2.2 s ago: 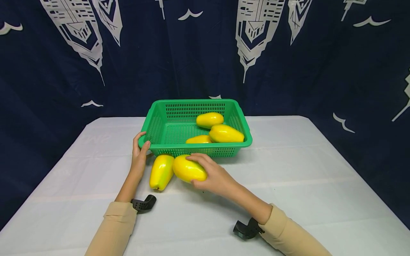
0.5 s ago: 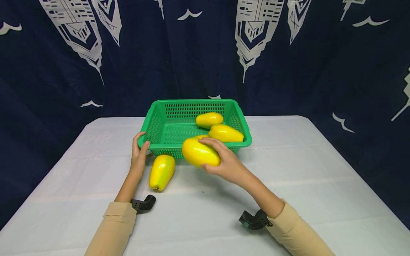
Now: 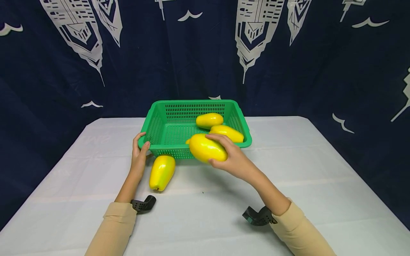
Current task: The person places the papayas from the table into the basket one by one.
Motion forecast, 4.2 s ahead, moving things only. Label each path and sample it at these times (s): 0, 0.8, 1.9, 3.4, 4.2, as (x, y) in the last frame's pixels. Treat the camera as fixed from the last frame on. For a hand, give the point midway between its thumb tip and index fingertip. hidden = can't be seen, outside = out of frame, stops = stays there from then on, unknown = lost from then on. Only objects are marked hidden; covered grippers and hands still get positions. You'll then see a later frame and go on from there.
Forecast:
yellow papaya: (208, 149) (219, 148) (229, 138) (223, 133) (222, 131)
right hand: (212, 148) (223, 146) (234, 135) (237, 131) (234, 135)

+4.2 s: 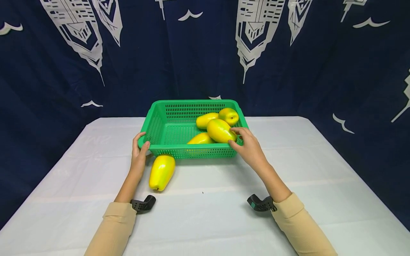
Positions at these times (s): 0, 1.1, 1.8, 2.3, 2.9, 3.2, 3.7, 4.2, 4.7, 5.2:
right hand: (234, 135) (234, 130) (228, 133) (223, 138) (215, 145) (211, 149) (204, 158) (199, 164) (194, 172) (188, 180)

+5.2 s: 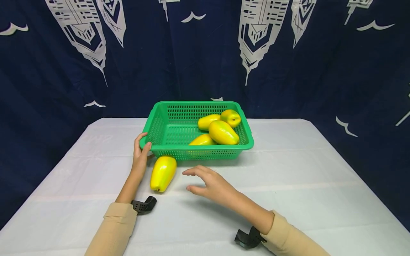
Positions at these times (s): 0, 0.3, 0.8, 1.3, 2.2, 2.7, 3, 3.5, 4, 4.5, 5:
right hand: (190, 181) (189, 181) (184, 174) (176, 170) (173, 172) (170, 172) (171, 172) (170, 174) (171, 174) (173, 178) (173, 177)

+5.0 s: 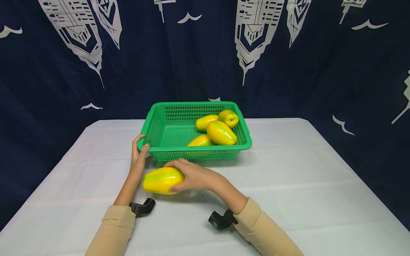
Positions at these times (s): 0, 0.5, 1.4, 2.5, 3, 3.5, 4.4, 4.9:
yellow papaya: (164, 181) (166, 174) (173, 162) (190, 135) (198, 130) (199, 133) (176, 142) (176, 142)
right hand: (172, 178) (174, 171) (182, 159) (198, 134) (207, 131) (206, 132) (205, 134) (212, 127)

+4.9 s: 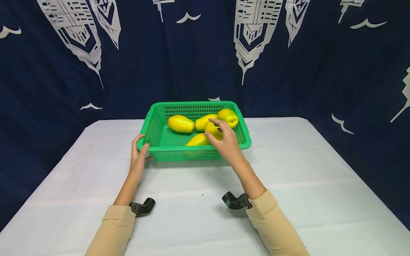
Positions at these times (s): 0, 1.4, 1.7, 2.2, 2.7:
right hand: (212, 127) (256, 120) (262, 122) (267, 127) (266, 134)

